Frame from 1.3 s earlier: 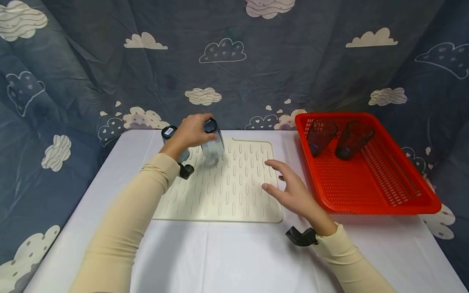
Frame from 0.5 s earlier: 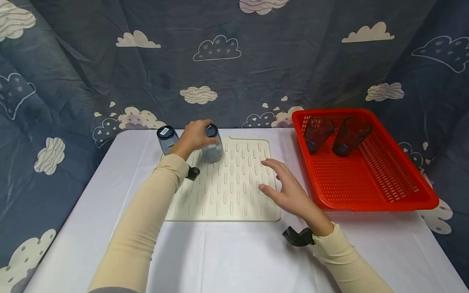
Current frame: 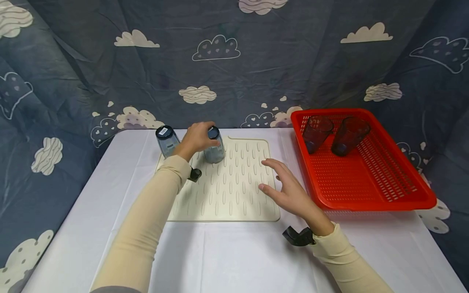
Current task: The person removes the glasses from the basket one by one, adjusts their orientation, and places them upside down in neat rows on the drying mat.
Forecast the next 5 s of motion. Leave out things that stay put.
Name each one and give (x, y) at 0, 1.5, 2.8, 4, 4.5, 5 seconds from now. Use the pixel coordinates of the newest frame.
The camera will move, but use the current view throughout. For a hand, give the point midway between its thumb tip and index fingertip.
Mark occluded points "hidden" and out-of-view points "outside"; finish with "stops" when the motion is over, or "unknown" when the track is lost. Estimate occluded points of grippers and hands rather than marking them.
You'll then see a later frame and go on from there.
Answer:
left hand: (225, 134) (227, 131) (221, 151) (216, 167) (222, 170) (225, 169)
right hand: (267, 173) (268, 175) (281, 172) (320, 152) (351, 121) (355, 121)

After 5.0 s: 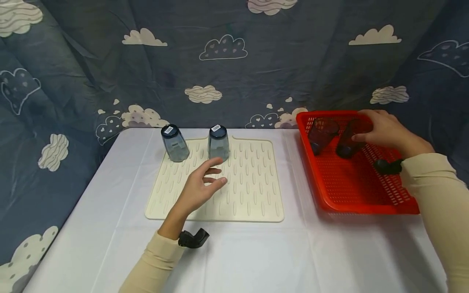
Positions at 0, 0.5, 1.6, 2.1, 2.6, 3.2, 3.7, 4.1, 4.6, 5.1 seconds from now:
blue-gray drinking glass: (355, 138) (354, 138) (353, 139) (361, 137) (386, 118) (381, 103) (375, 96) (356, 100) (337, 109) (317, 125)
right hand: (361, 124) (359, 128) (360, 131) (362, 130) (394, 109) (392, 96) (385, 88) (366, 93) (346, 100) (327, 118)

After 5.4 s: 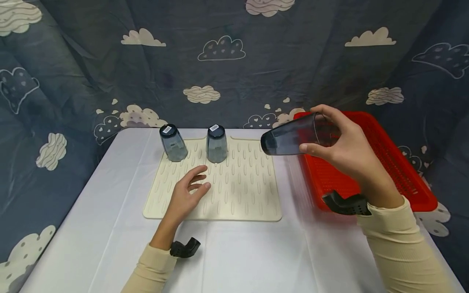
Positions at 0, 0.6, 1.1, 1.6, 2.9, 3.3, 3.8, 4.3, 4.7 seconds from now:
blue-gray drinking glass: (298, 135) (265, 152) (246, 165) (234, 174) (230, 186) (227, 184) (244, 163) (255, 147) (255, 127)
left hand: (215, 175) (216, 176) (219, 178) (223, 179) (221, 179) (221, 174) (240, 150) (258, 133) (263, 116)
right hand: (309, 129) (278, 145) (262, 158) (252, 166) (249, 185) (247, 186) (260, 169) (273, 156) (283, 162)

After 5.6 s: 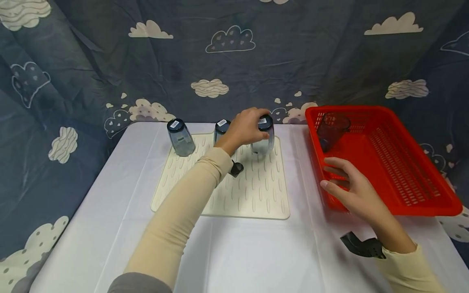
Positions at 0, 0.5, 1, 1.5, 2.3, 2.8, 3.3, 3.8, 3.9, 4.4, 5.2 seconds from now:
left hand: (276, 125) (277, 128) (279, 129) (279, 128) (278, 129) (278, 129) (278, 128) (254, 137) (250, 140) (227, 154) unknown
right hand: (328, 171) (333, 170) (338, 171) (336, 173) (336, 178) (336, 179) (338, 169) (348, 147) (349, 140) (350, 120) (341, 115)

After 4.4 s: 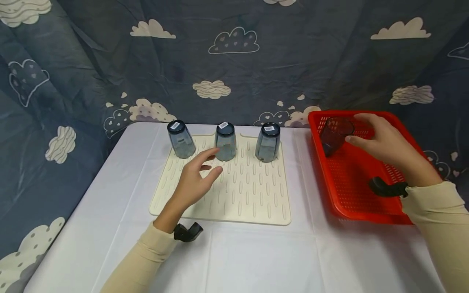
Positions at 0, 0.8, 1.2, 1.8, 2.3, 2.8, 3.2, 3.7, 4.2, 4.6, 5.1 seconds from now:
blue-gray drinking glass: (336, 135) (336, 136) (334, 137) (335, 138) (338, 139) (352, 135) (367, 121) (377, 108) (352, 109) (322, 115) (283, 140)
right hand: (355, 126) (345, 120) (341, 124) (342, 132) (343, 131) (361, 124) (378, 108) (393, 93) (366, 97) (337, 104) (300, 132)

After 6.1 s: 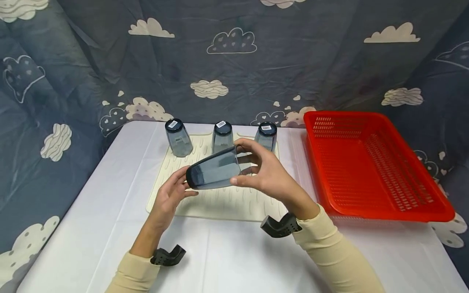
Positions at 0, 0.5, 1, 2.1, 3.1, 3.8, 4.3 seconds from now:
blue-gray drinking glass: (218, 169) (211, 178) (215, 177) (225, 154) (219, 150) (192, 160) (191, 163)
left hand: (197, 175) (201, 182) (204, 180) (213, 145) (216, 136) (200, 147) (200, 152)
right hand: (238, 162) (233, 170) (236, 169) (244, 159) (237, 159) (267, 169) (289, 171)

